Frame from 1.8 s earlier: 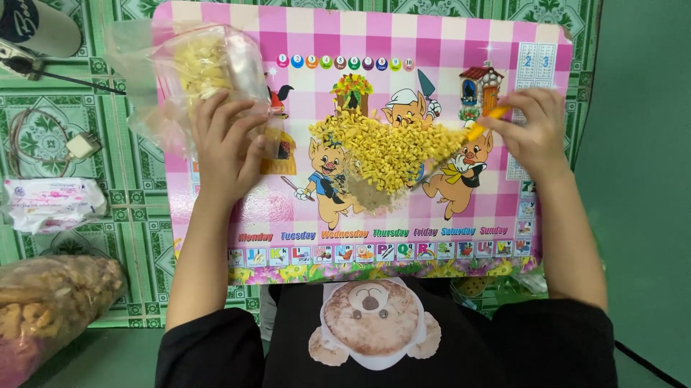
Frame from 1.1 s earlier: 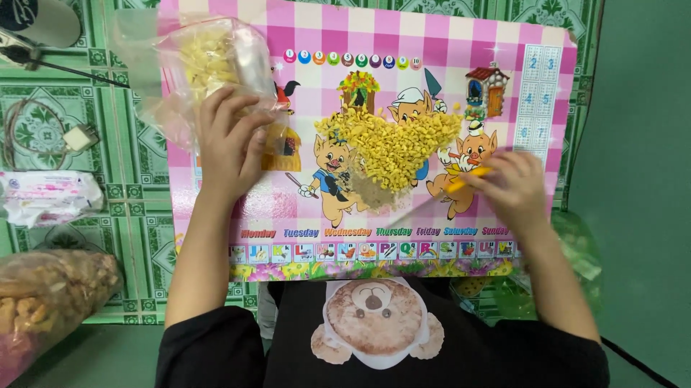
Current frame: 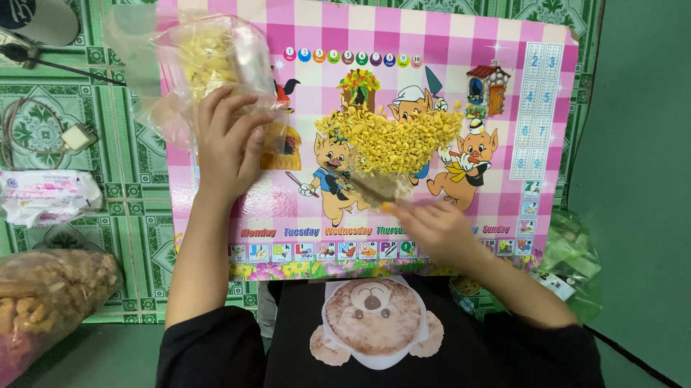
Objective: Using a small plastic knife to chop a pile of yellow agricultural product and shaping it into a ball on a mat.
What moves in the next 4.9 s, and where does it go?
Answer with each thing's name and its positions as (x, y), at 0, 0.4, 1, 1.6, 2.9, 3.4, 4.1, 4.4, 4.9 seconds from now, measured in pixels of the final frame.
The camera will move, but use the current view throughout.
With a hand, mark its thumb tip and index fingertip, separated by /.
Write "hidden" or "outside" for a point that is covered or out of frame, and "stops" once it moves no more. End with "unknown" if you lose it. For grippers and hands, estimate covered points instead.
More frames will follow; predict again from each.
small knife with yellow handle: (382, 203) (356, 164) (358, 171) (417, 167) (461, 152) (431, 156) (430, 171) (425, 169) (461, 149)
right hand: (403, 222)/(386, 208) (374, 203)/(364, 185) (361, 204)/(357, 203) (416, 207)/(411, 199) (452, 195)/(460, 169) (428, 196)/(434, 166) (427, 212)/(432, 184) (425, 211)/(428, 182) (456, 190)/(468, 167)

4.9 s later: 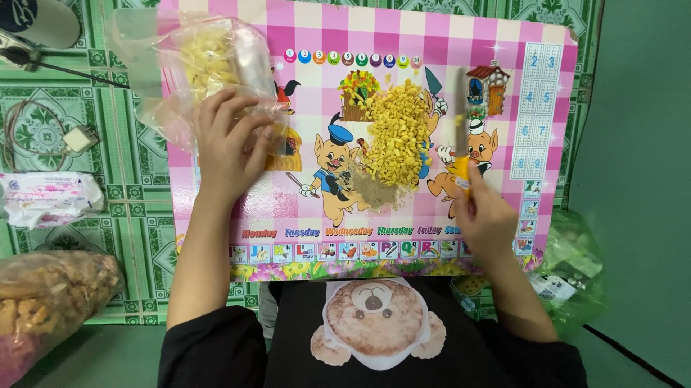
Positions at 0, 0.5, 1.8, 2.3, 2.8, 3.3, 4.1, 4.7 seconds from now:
small knife with yellow handle: (461, 149) (470, 147) (466, 107) (441, 93) (459, 131) (465, 85) (476, 127) (407, 87)
pile of chopped yellow pieces: (397, 134) (397, 134) (397, 134) (390, 136) (392, 143) (391, 144) stops
right hand: (456, 190)/(468, 167) (466, 183)/(476, 162) (472, 136)/(477, 116) (488, 99)/(462, 85) (512, 137)/(490, 123) (491, 85)/(499, 91) (492, 137)/(524, 126) (418, 82)/(441, 71)

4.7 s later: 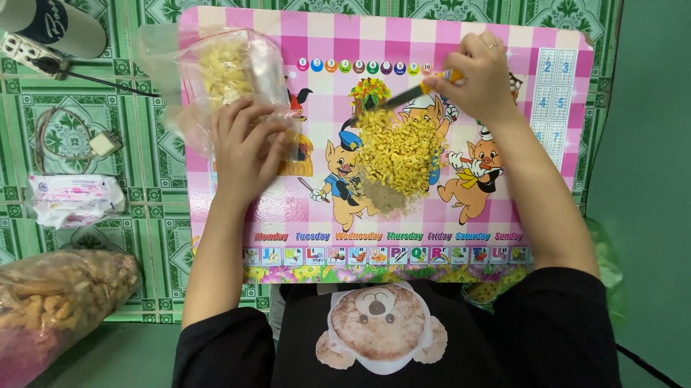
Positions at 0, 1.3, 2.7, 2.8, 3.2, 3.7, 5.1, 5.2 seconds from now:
small knife with yellow handle: (418, 92) (445, 115) (423, 111) (446, 108) (476, 127) (432, 104) (465, 161) (453, 159)
pile of chopped yellow pieces: (399, 152) (402, 159) (407, 157) (407, 158) (406, 156) (408, 158) (406, 165) (404, 164)
right hand: (429, 86)/(452, 75) (445, 111)/(470, 106) (424, 108)/(447, 90) (442, 107)/(468, 91) (490, 129)/(520, 102) (437, 95)/(462, 92) (478, 165)/(497, 169) (466, 163)/(488, 166)

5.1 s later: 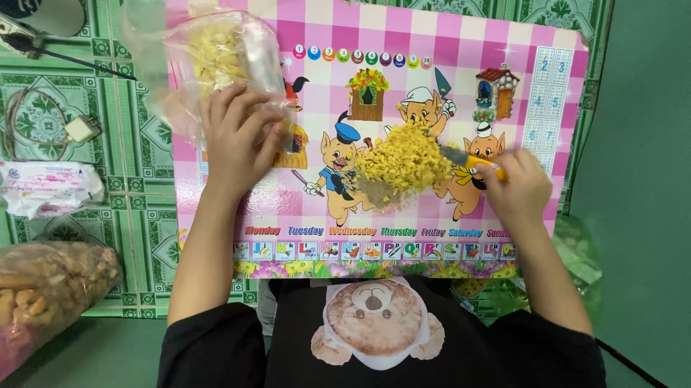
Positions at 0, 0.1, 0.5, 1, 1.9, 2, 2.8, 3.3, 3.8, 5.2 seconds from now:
small knife with yellow handle: (461, 158) (450, 156) (462, 157) (507, 102) (514, 117) (505, 120) (437, 123) (458, 119) (444, 109) (447, 137)
right hand: (474, 162)/(492, 167) (463, 160)/(484, 164) (480, 170)/(509, 155) (524, 111)/(541, 114) (533, 123)/(552, 128) (525, 126)/(538, 134) (458, 121)/(477, 120) (476, 118)/(497, 115) (464, 106)/(483, 104) (461, 134)/(484, 130)

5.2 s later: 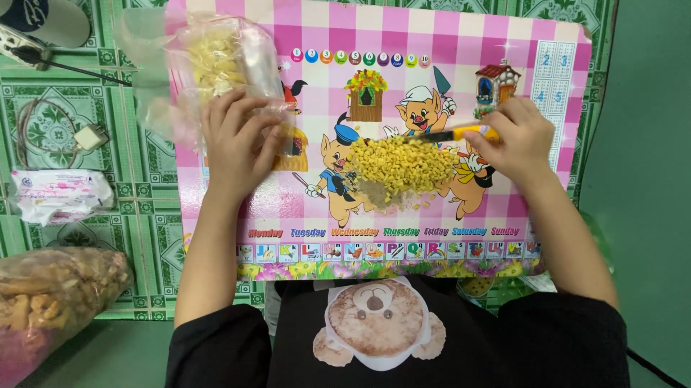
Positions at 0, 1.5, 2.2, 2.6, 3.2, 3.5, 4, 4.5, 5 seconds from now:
small knife with yellow handle: (447, 135) (449, 129) (478, 202) (448, 177) (474, 145) (475, 195) (439, 170) (462, 175) (460, 171)
pile of chopped yellow pieces: (403, 166) (403, 165) (402, 164) (404, 163) (400, 153) stops
right hand: (461, 131)/(485, 127) (467, 123)/(487, 121) (491, 209)/(516, 191) (463, 179)/(480, 162) (491, 150)/(514, 133) (491, 194)/(506, 175) (453, 170)/(471, 157) (474, 178)/(489, 165) (480, 172)/(491, 159)

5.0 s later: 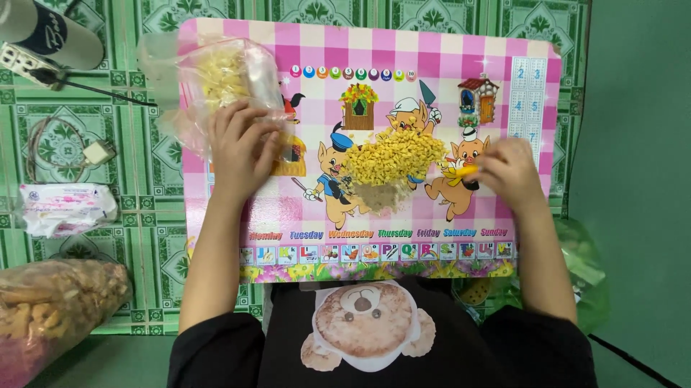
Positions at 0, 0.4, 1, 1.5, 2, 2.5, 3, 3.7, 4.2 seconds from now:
small knife with yellow handle: (448, 175) (452, 156) (449, 152) (454, 153) (448, 172) (416, 191) (374, 211) (354, 207) (297, 219)
left hand: (276, 131)/(275, 132) (275, 134)/(274, 135) (275, 131)/(274, 132) (277, 132)/(275, 133) (275, 132)/(274, 133) (276, 132)/(274, 132) (297, 170)/(298, 172) (359, 234)/(360, 224) (305, 244)/(297, 243)
right hand: (466, 174)/(475, 162) (475, 145)/(476, 136) (469, 146)/(473, 131) (481, 147)/(483, 134) (474, 160)/(471, 154) (441, 184)/(444, 175) (395, 231)/(403, 227) (401, 291)/(392, 268) (450, 281)/(451, 262)

